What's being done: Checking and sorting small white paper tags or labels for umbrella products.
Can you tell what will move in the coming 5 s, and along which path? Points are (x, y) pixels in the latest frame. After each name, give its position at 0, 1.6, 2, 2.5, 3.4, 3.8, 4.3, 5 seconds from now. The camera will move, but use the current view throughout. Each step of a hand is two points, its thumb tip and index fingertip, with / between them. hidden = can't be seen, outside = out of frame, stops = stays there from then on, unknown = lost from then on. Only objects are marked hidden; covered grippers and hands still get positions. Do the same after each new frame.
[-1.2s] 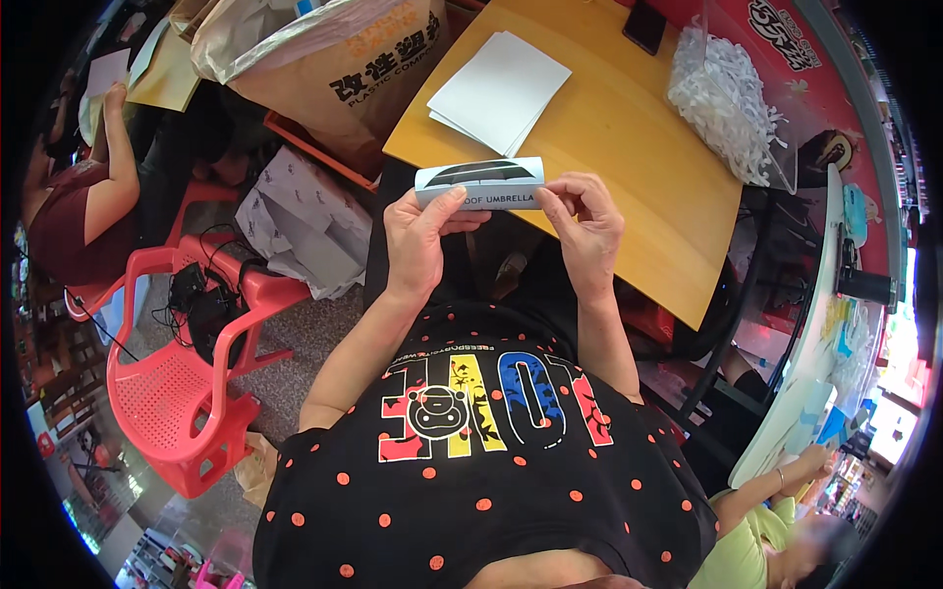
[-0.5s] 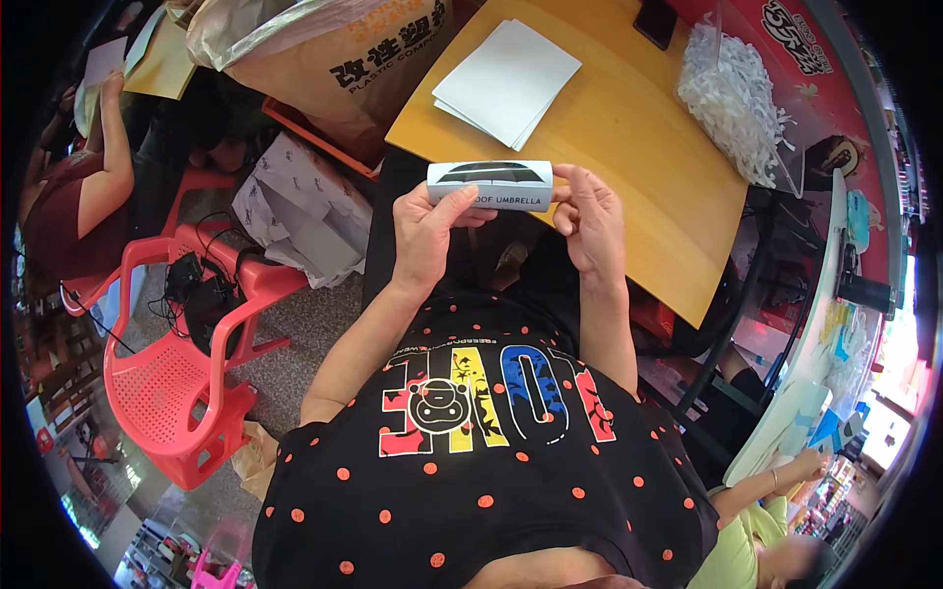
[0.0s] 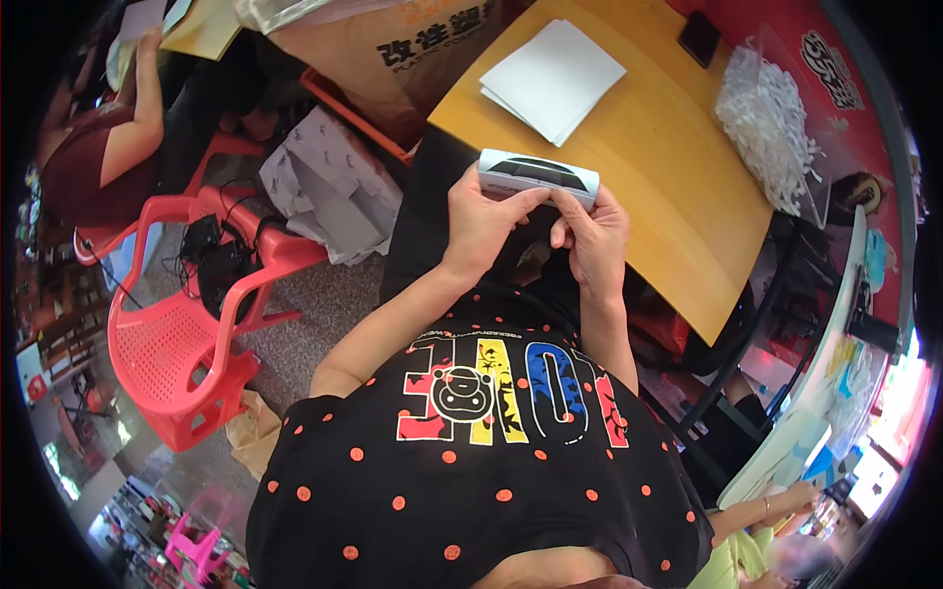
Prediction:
printed paper umbrella label: (553, 81) (553, 81) (550, 76) (542, 94) (534, 221) (540, 201) (541, 189) (532, 192)
left hand: (543, 191)/(529, 174) (410, 125)/(406, 126) (466, 217)/(418, 167) (455, 184)/(443, 167) (495, 230)/(532, 220) (496, 216)/(510, 213) (513, 214)/(524, 196) (503, 208)/(514, 196)
right hand: (563, 192)/(558, 183) (561, 152)/(578, 124) (553, 145)/(555, 126) (567, 163)/(561, 149) (583, 203)/(574, 199) (596, 208)/(594, 200) (591, 198)/(595, 195) (581, 201)/(577, 190)

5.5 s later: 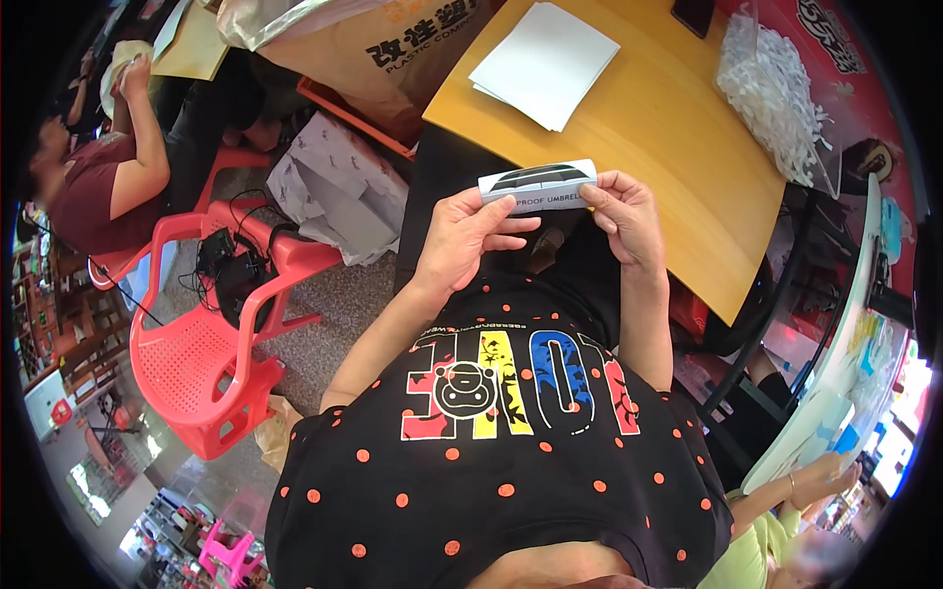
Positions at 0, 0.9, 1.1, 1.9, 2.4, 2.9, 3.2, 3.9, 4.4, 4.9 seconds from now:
printed paper umbrella label: (538, 187) (528, 187) (527, 184) (526, 161) (524, 160) (521, 161) (521, 163) (525, 167) (519, 176) (521, 178)
left hand: (508, 197)/(522, 188) (502, 197)/(518, 193) (507, 198)/(518, 191) (509, 189)/(517, 173) (513, 187)/(515, 171) (513, 189)/(515, 172) (513, 190)/(515, 174) (506, 195)/(514, 174) (501, 205)/(507, 188) (505, 206)/(510, 190)
right hand: (587, 187)/(587, 186) (568, 190)/(564, 187) (567, 190)/(563, 185) (568, 197)/(576, 188) (567, 189)/(576, 183) (566, 189)/(575, 184) (569, 187)/(574, 180) (581, 177)/(580, 177) (571, 193)/(571, 195) (581, 185)/(578, 186)

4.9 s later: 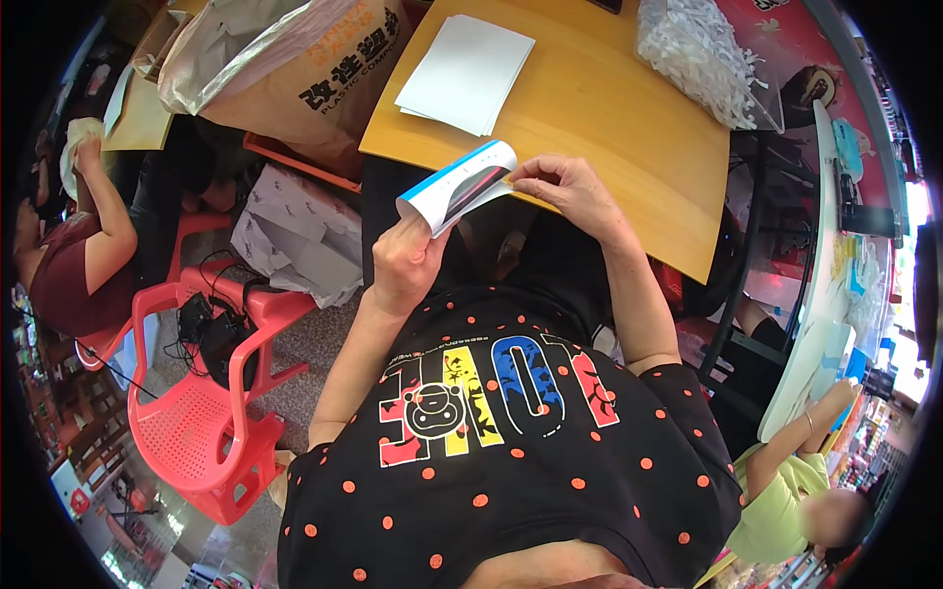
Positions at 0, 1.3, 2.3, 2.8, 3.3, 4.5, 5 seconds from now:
printed paper umbrella label: (458, 187) (457, 189) (477, 180) (467, 155) (477, 165) (485, 176) (397, 134)
left hand: (449, 217)/(450, 201) (448, 219)/(447, 201) (457, 202)/(463, 185) (436, 168)/(451, 161) (446, 171)/(462, 167) (439, 180)/(462, 182) (352, 153)/(352, 169)
right hand: (519, 182)/(517, 183) (526, 177)/(526, 182) (782, 61)/(770, 55) (564, 155)/(567, 146) (538, 156)/(540, 143) (529, 168)/(519, 177) (531, 164)/(512, 172)

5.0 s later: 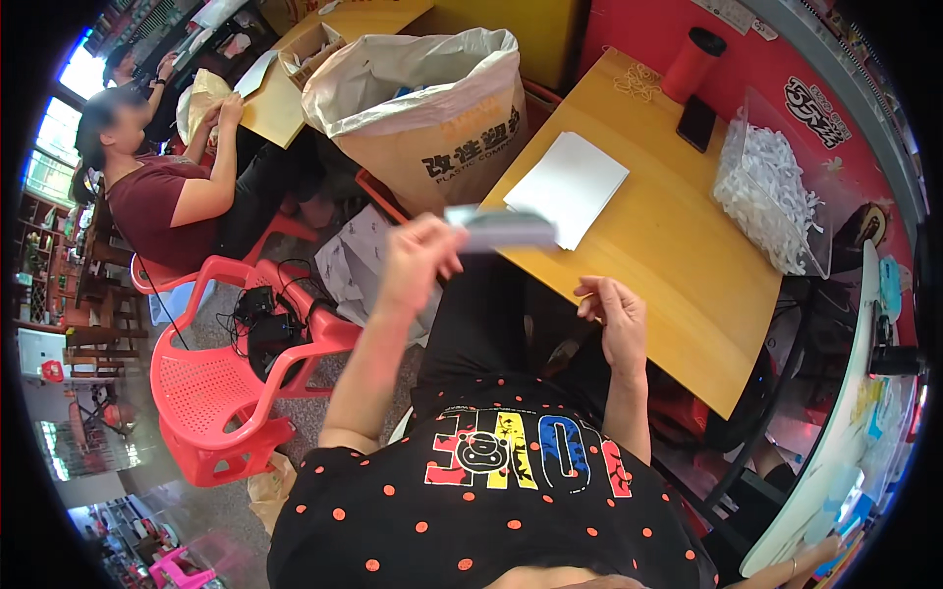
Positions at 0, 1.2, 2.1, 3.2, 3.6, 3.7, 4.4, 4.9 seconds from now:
printed paper umbrella label: (567, 186) (570, 178) (545, 312) (547, 291) (545, 294) stops
left hand: (461, 232)/(458, 245) (504, 303)/(485, 269) (522, 330)/(545, 326) (521, 309)/(532, 296) (518, 307)/(530, 298) (519, 308)/(531, 298) (516, 302)/(534, 298) (515, 301)/(531, 295)
right hand: (600, 283)/(584, 286) (587, 234)/(588, 220) (586, 298)/(579, 298) (592, 295)/(597, 295) (592, 296)/(591, 289) (590, 295)/(590, 291) (588, 298)/(589, 293) (583, 296)/(583, 292)

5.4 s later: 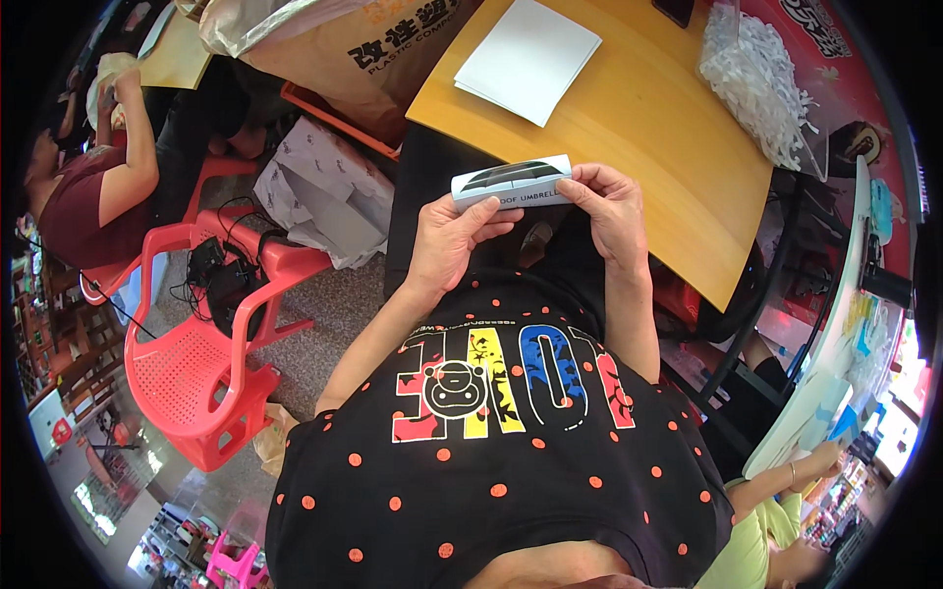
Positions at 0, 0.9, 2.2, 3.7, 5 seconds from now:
printed paper umbrella label: (511, 184) (494, 175) (489, 175) (491, 183) (492, 184)
left hand: (489, 198)/(502, 188) (487, 199)/(492, 184) (485, 205)/(484, 187) (482, 211)/(482, 194) (482, 214)/(482, 197)
right hand: (563, 182)/(562, 179) (557, 194)/(559, 187) (548, 193)/(551, 188) stops

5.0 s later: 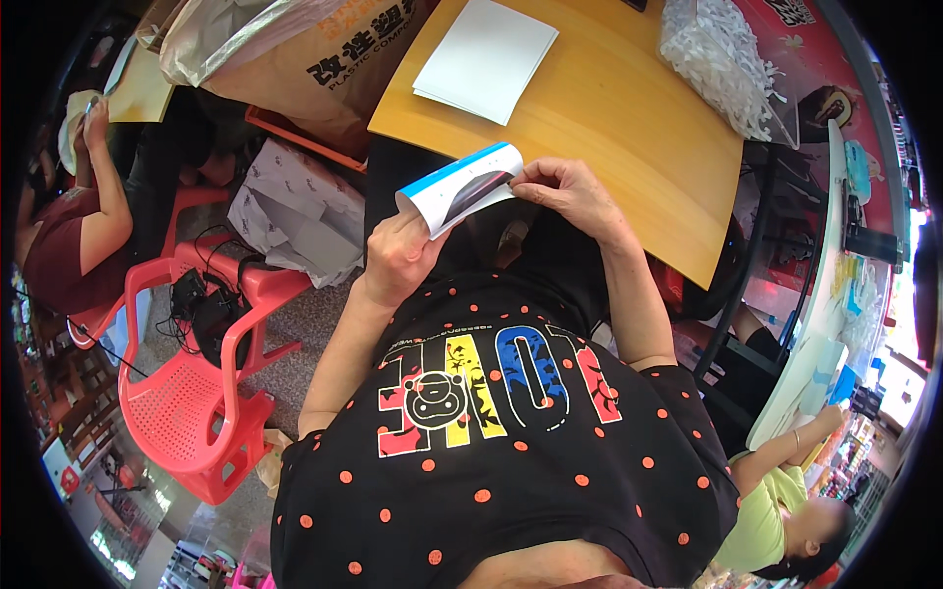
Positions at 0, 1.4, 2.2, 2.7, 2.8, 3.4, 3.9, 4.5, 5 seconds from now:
printed paper umbrella label: (460, 188) (464, 175) (454, 159) (463, 166) (463, 168) (479, 168) (477, 169) (477, 177) outside
left hand: (452, 220)/(451, 203) (452, 203)/(455, 186) (426, 170)/(439, 161) (438, 174)/(452, 167) (436, 175)/(450, 168) (451, 173)/(460, 174) (435, 173)/(455, 179) (426, 188)/(436, 188) (204, 29)/(213, 21)
right hand: (517, 188)/(516, 186) (527, 299)/(527, 295) (540, 165)/(544, 152) (532, 163)/(533, 166) (531, 163)/(532, 167) (510, 168)/(503, 161) (511, 161)/(501, 161) (530, 161)/(511, 179) (580, 145)/(558, 147)

